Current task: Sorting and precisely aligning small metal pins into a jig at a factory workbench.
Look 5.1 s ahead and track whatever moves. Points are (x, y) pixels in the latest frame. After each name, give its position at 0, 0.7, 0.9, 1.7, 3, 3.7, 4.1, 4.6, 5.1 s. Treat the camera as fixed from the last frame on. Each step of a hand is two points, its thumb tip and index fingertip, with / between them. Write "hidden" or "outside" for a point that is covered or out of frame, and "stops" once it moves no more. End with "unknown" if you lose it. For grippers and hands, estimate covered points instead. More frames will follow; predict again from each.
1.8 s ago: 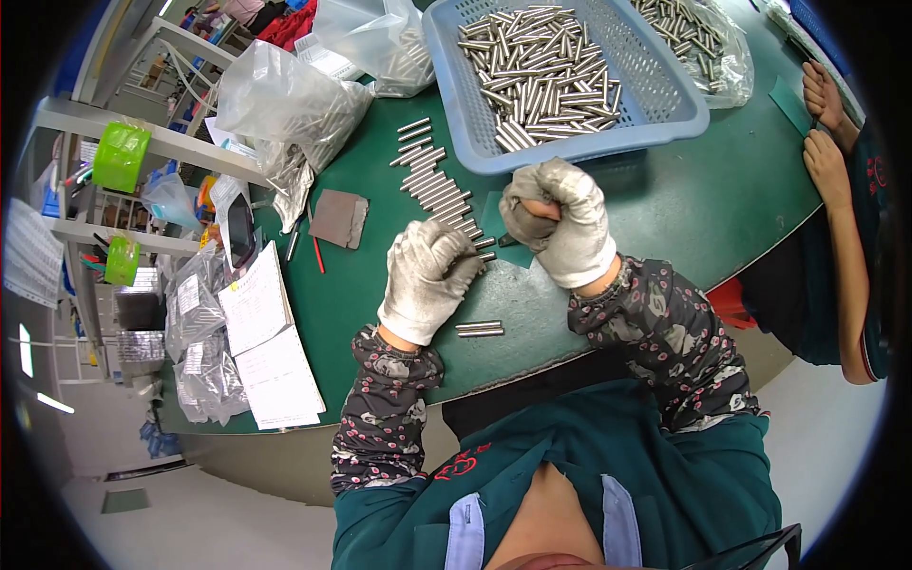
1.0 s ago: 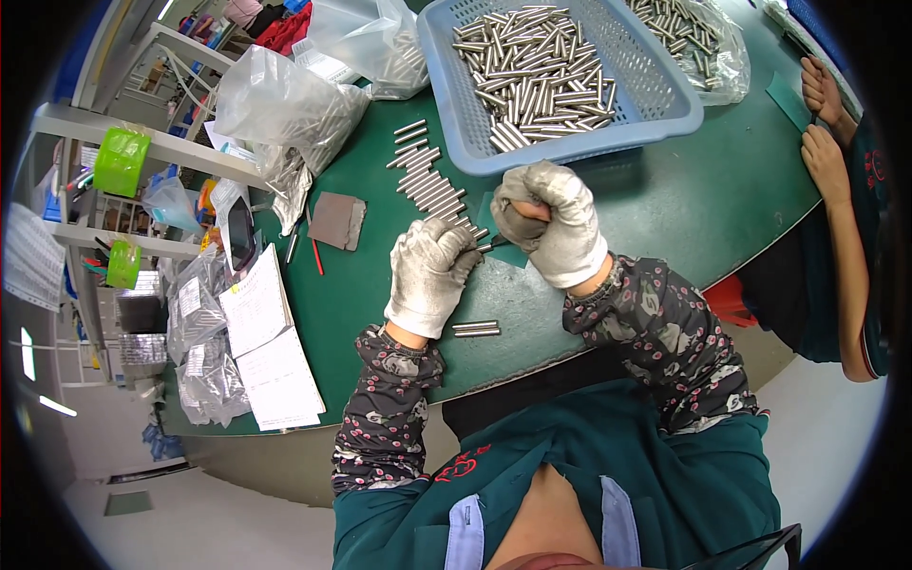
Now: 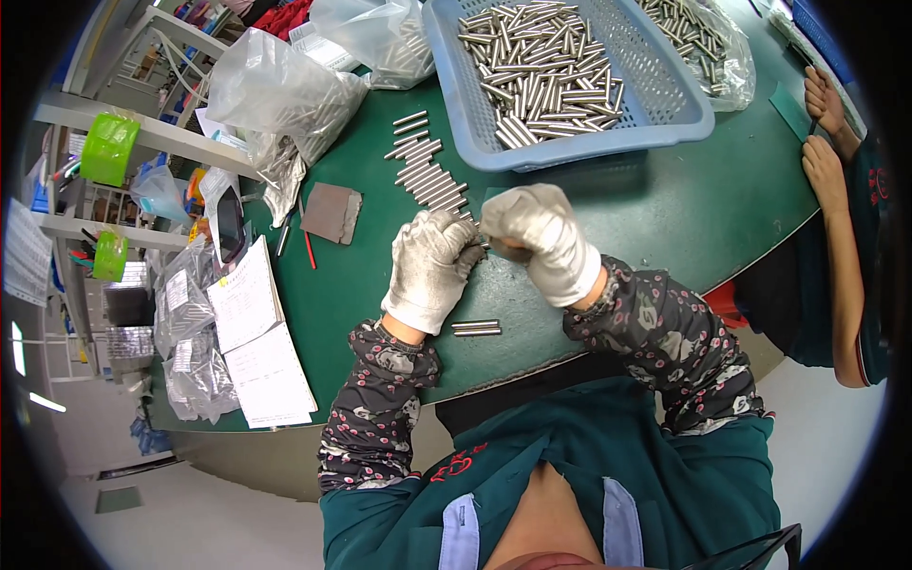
small hand deburring tool: (497, 242) (516, 238) (513, 239) (508, 239) (513, 237) (510, 236) (513, 236) stops
right hand: (501, 214)/(532, 243) (550, 182)/(564, 227) (542, 188)/(562, 228) (537, 179)/(555, 227) (537, 178)/(553, 224) (531, 177)/(548, 224) (540, 159)/(550, 220) (551, 161)/(552, 219) (559, 154)/(555, 220)

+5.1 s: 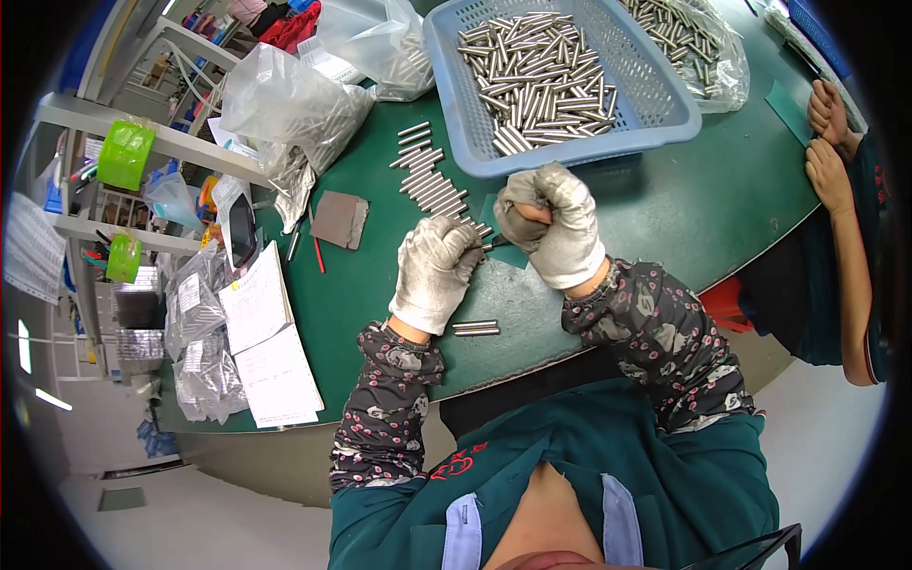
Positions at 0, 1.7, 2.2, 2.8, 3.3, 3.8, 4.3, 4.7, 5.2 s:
metal pin: hidden (481, 250) (480, 248) (482, 249) (464, 236) (457, 239) hidden hidden hidden
metal pin: (475, 323) (475, 323) (475, 323) (475, 323) (475, 323) (480, 321) (478, 262) (473, 263) (479, 248)
metal pin: (476, 332) (476, 332) (476, 332) (476, 332) (476, 332) (483, 328) (481, 267) stops

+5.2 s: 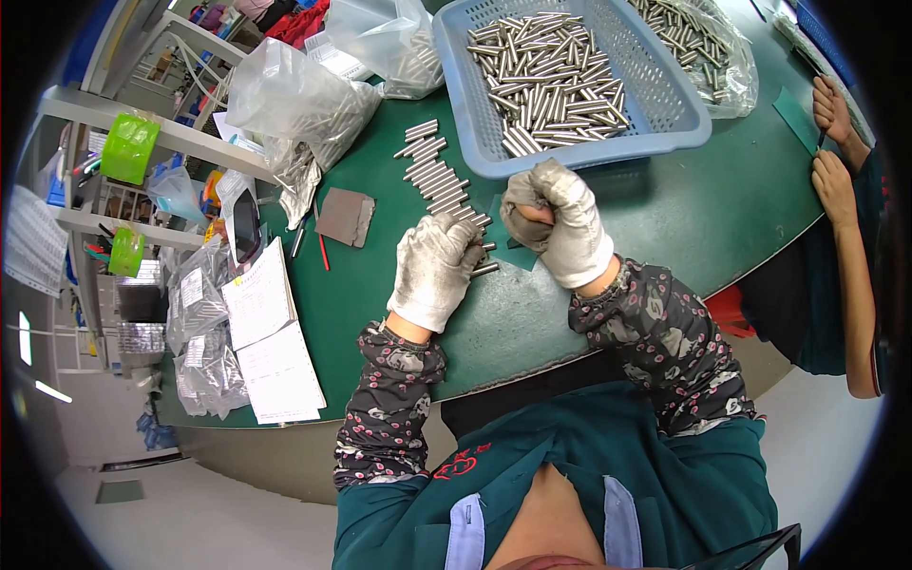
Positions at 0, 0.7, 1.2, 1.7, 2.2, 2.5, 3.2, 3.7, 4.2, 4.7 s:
small hand deburring tool: (520, 237) (508, 242) (508, 241) (496, 237) (517, 229) (514, 229) (512, 230) (512, 236) (511, 238) (504, 237)
right hand: (547, 158)/(551, 222) (529, 193)/(547, 234) (535, 187)/(550, 233) (507, 180)/(533, 229) (559, 161)/(557, 220) (556, 160)/(555, 220) (549, 164)/(552, 222) (542, 186)/(553, 233) (536, 190)/(555, 233) (521, 187)/(541, 233)

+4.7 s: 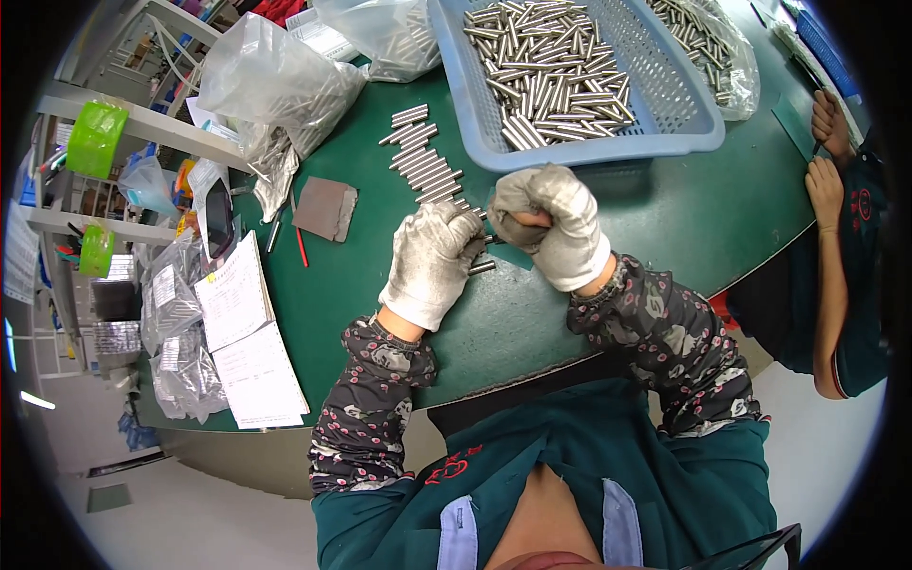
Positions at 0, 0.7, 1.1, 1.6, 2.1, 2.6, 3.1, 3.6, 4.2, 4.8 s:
small hand deburring tool: (506, 235) (518, 232) (522, 236) (519, 240) (512, 239) (520, 236) stops
metal pin: (480, 268) (477, 269) (482, 247) stops
left hand: (477, 247)/(479, 230) (468, 275)/(469, 257) (471, 252)/(473, 236) stops
right hand: (528, 182)/(543, 231) (547, 179)/(555, 230) (563, 171)/(563, 225) (552, 185)/(560, 230) (545, 177)/(554, 231) (557, 169)/(557, 226) (573, 157)/(561, 223) (576, 155)/(561, 223) (584, 149)/(570, 218) (584, 151)/(567, 220)

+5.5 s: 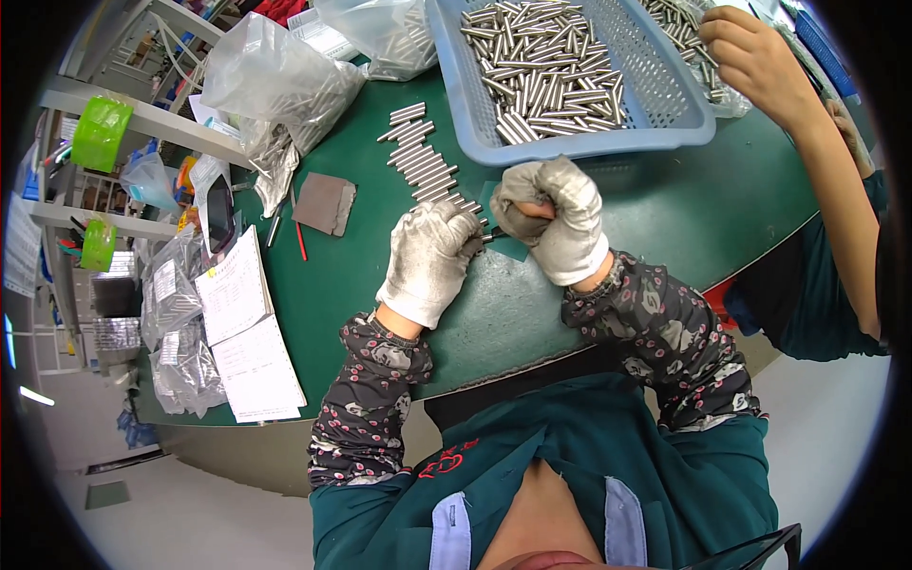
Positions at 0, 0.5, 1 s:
right hand: (539, 170)/(543, 222) (556, 146)/(552, 210) (559, 148)/(547, 214)

